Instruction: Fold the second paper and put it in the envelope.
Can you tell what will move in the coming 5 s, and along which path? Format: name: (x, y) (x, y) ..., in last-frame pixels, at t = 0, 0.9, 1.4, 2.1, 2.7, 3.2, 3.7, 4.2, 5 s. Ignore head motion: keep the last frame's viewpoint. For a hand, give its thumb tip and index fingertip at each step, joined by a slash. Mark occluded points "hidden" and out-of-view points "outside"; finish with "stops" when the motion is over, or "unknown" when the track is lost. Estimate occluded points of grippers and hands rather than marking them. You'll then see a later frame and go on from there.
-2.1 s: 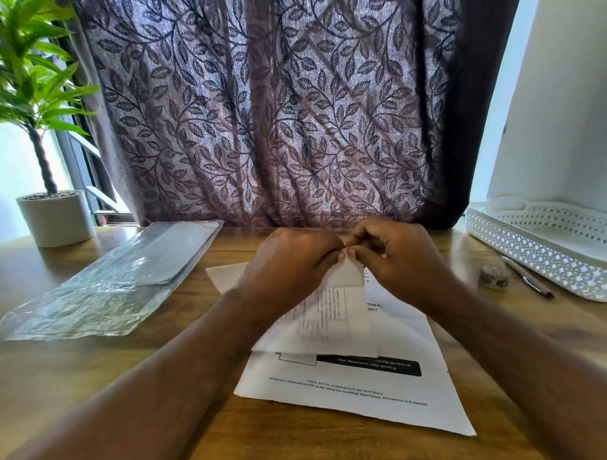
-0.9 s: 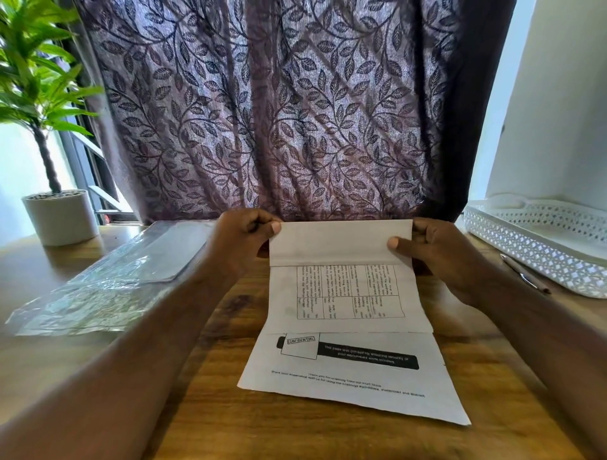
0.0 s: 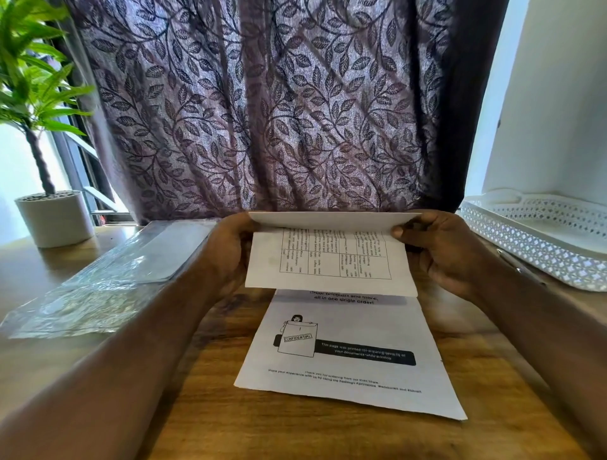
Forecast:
folded white paper with printed table: (332, 252) (338, 262) (339, 266) (334, 265) (332, 259) (335, 252) (339, 252) (339, 249) (336, 218)
left hand: (257, 223)/(277, 223) (287, 241)/(291, 229) (297, 239)/(297, 238) (323, 234)/(326, 232) (287, 221)/(289, 219) (317, 231)/(320, 209) (308, 223)/(310, 224) (277, 221)/(282, 220) (275, 223)/(285, 212)
right hand: (395, 233)/(388, 225) (404, 220)/(380, 229) (386, 239)/(386, 234) (342, 238)/(344, 246) (392, 236)/(381, 237) (361, 228)/(360, 228) (380, 220)/(378, 218) (401, 213)/(401, 212) (385, 244)/(377, 219)

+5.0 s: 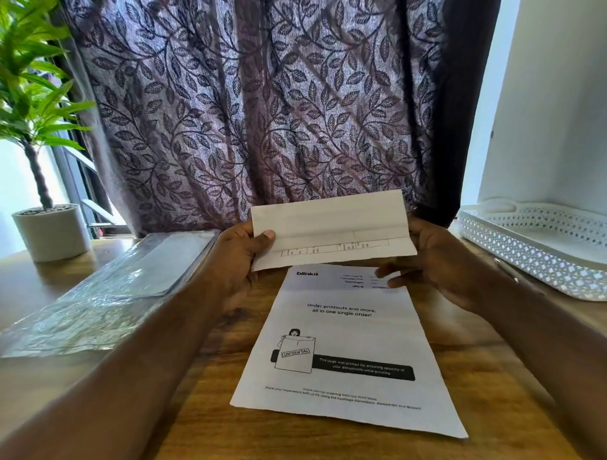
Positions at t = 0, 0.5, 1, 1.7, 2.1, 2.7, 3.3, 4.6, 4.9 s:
folded white paper with printed table: (334, 230) (347, 230) (358, 220) (377, 217) (363, 222) (300, 223) (307, 215) (339, 273) (341, 271)
printed sheet with black banner: (344, 341) (344, 341) (344, 341) (344, 341) (344, 341) (344, 341) (344, 341) (362, 331) (361, 326)
left hand: (273, 235)/(283, 224) (287, 223)/(303, 229) (306, 246)/(313, 237) (321, 248)/(328, 240) (313, 247)/(321, 240) (320, 238)/(326, 229) (284, 216)/(292, 210) (290, 268)/(273, 283) (286, 255)/(273, 281)
right hand: (384, 255)/(375, 230) (388, 235)/(382, 227) (408, 208)/(390, 211) (395, 208)/(379, 202) (435, 193)/(416, 195) (357, 244)/(348, 237) (360, 241)/(349, 232) (385, 261)/(389, 285) (385, 255)/(385, 269)

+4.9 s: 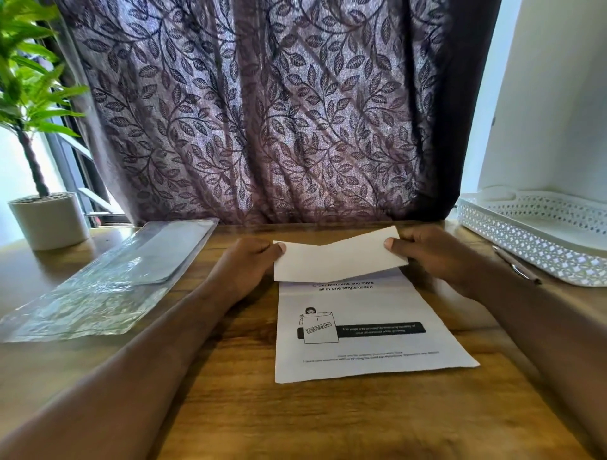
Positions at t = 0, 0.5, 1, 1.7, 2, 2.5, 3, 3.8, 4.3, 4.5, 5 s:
folded white paper with printed table: (339, 260) (345, 284) (350, 287) stops
long cream envelope: (166, 252) (166, 252) (166, 252) (166, 252) (166, 252) (161, 246) (157, 251) (94, 253) (182, 203) (201, 196) (321, 150)
printed sheet with black banner: (358, 313) (347, 303) stops
left hand: (284, 243)/(271, 270) (295, 275)/(277, 284) (279, 267)/(263, 286) (51, 326)/(62, 322) (36, 333)/(52, 331) (39, 328)/(49, 331) (32, 328)/(42, 334) (36, 327)/(54, 331) (31, 319)/(39, 328) (74, 231)/(54, 190) (288, 84)/(299, 59)
right hand: (383, 244)/(383, 257) (396, 277)/(420, 281) (384, 251)/(400, 265) (96, 319)/(80, 313) (68, 327)/(73, 326) (87, 303)/(103, 296) (112, 287)/(121, 284) outside (131, 109)/(135, 107) (171, 88)/(172, 83) (358, 165)/(375, 110)

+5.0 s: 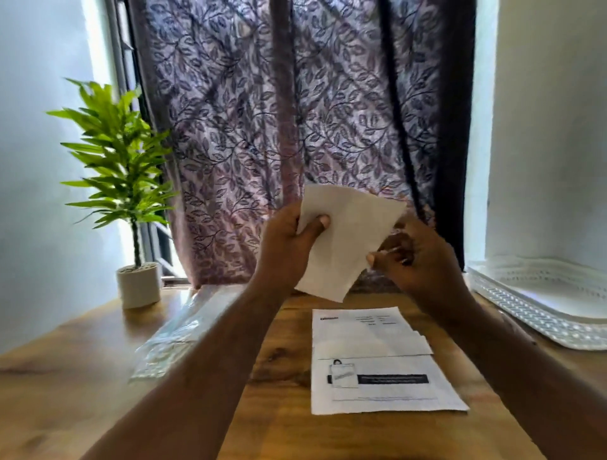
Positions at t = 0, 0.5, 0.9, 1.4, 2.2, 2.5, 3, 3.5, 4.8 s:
long cream envelope: (346, 237) (335, 272) (360, 368) (344, 349) (333, 314) (344, 340) (336, 343) (340, 352) (334, 295)
left hand: (326, 218)/(332, 209) (272, 241)/(271, 238) (305, 323)/(307, 321) (309, 321)/(315, 318) (272, 269)/(312, 303) (311, 335)/(310, 320) (352, 303)/(343, 308) (366, 307)/(365, 304) (386, 353)/(393, 270)
right hand: (368, 259)/(377, 228) (409, 284)/(407, 270) (415, 316)/(413, 306) (418, 309)/(410, 307) (413, 288)/(414, 288) (410, 302)/(411, 306) (405, 325)/(401, 301) (394, 308)/(415, 297) (403, 285)/(387, 283)

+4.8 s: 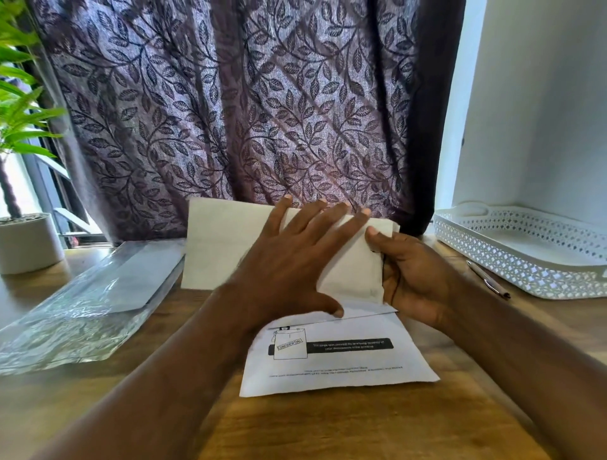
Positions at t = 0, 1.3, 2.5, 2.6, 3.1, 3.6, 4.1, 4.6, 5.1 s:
folded white paper with printed table: (362, 310) (346, 285) (370, 252) hidden hidden hidden hidden hidden hidden
long cream envelope: (285, 248) (256, 257) (287, 261) (287, 261) (285, 264) (288, 261) (292, 267) (308, 273) (360, 328)
left hand: (344, 317)/(357, 211) (288, 285)/(278, 203) (333, 292)/(329, 208) (332, 291)/(327, 208) (317, 288)/(328, 213) (334, 296)/(321, 210) (349, 312)/(333, 215) (290, 227)/(286, 214) (335, 257)/(335, 248)
right hand: (367, 231)/(347, 230) (389, 277)/(386, 272) (366, 246)/(368, 239) (372, 237)/(361, 235) (365, 229)/(339, 265) (387, 215)/(380, 225) (354, 263)/(352, 249) (378, 241)/(375, 229) (366, 254)/(361, 243)

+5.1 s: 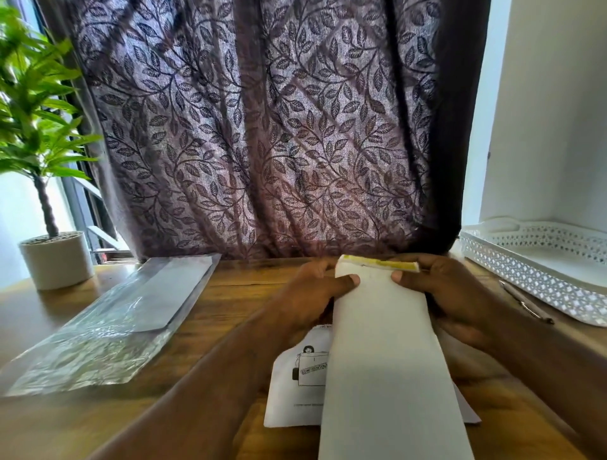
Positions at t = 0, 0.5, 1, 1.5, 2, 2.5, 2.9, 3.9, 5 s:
long cream envelope: (387, 356) (357, 372) (361, 375) (370, 378) (366, 378) (362, 372) (364, 363) (391, 274) (355, 327)
left hand: (358, 280)/(358, 269) (354, 285)/(354, 282) (354, 297)/(348, 279) (368, 298)/(365, 289) (362, 291)/(358, 285) (359, 285)/(355, 290) (356, 284)/(361, 287) (357, 265)/(376, 284) (270, 295)/(265, 299)
right hand: (391, 276)/(385, 265) (388, 273)/(376, 288) (375, 294)/(371, 281) (371, 309)/(374, 307) (371, 298)/(367, 311) (379, 302)/(371, 310) (389, 291)/(386, 300) (417, 241)/(402, 239) (446, 316)/(431, 312)

